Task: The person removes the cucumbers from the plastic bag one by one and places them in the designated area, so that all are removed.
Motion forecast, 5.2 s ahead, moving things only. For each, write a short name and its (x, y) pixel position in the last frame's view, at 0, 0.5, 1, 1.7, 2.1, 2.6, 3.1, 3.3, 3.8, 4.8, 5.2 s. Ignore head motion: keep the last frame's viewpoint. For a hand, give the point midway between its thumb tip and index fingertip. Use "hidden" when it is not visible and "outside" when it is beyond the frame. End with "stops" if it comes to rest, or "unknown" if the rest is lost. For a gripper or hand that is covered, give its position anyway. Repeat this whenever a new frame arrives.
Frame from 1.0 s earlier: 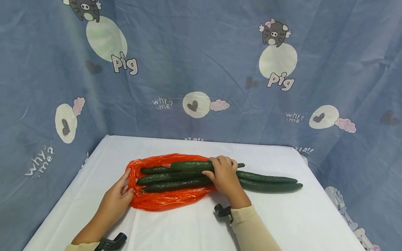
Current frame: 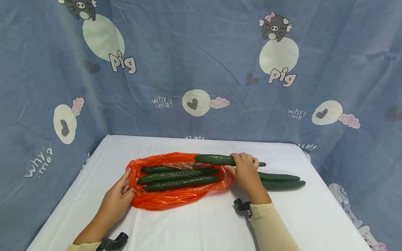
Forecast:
dark green cucumber: (229, 160) (245, 159) (254, 161) (262, 164) (266, 166) stops
right hand: (222, 161) (237, 159) (244, 160) (251, 163) (256, 165) (255, 166) (254, 163) (254, 162) (256, 161) (223, 155) (202, 165)

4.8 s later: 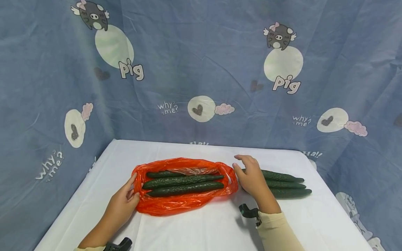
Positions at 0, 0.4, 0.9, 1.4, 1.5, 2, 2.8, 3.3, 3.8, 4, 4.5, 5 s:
right hand: (227, 160) (206, 169) (180, 176) (167, 179) (168, 179) (175, 175) (171, 180) (175, 191) (175, 191) (175, 191) (177, 194) (177, 195)

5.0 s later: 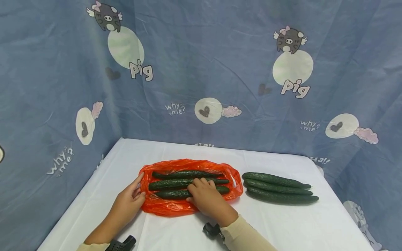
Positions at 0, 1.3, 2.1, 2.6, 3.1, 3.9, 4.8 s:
dark green cucumber: (192, 193) (188, 183) (199, 183) (215, 188) (229, 190) (251, 194) (268, 198)
right hand: (182, 196) (183, 185) (194, 186) (210, 189) (223, 193) (242, 193) (257, 196)

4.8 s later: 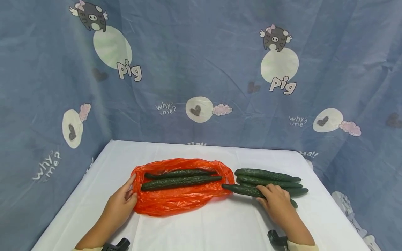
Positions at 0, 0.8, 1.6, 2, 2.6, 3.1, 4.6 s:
dark green cucumber: (260, 193) (269, 195) (274, 199) (275, 200) stops
right hand: (250, 192) (260, 194) (265, 199) (265, 200) (267, 200) (265, 201) (222, 191)

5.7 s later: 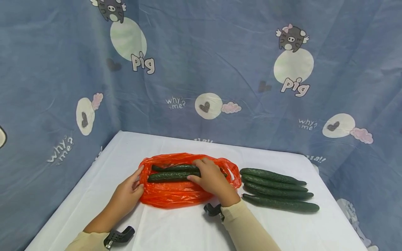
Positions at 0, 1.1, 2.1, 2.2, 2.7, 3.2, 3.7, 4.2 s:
dark green cucumber: (187, 176) (187, 177) (187, 178) (187, 178) (188, 179) (191, 172) (187, 170) (184, 168)
right hand: (184, 170) (178, 177) (179, 180) (179, 180) (181, 179) (186, 174) (184, 173) (182, 170)

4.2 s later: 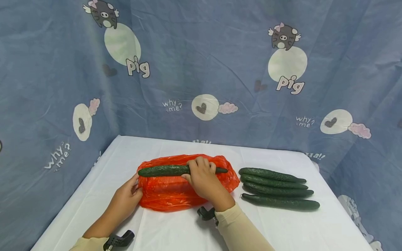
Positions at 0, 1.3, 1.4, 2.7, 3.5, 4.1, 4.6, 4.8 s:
dark green cucumber: (182, 170) (178, 166) (178, 166) (192, 163) (219, 178) (240, 186) (256, 192) (262, 195)
right hand: (180, 172) (177, 166) (177, 166) (192, 164) (218, 178) (238, 185) (252, 191) (256, 194)

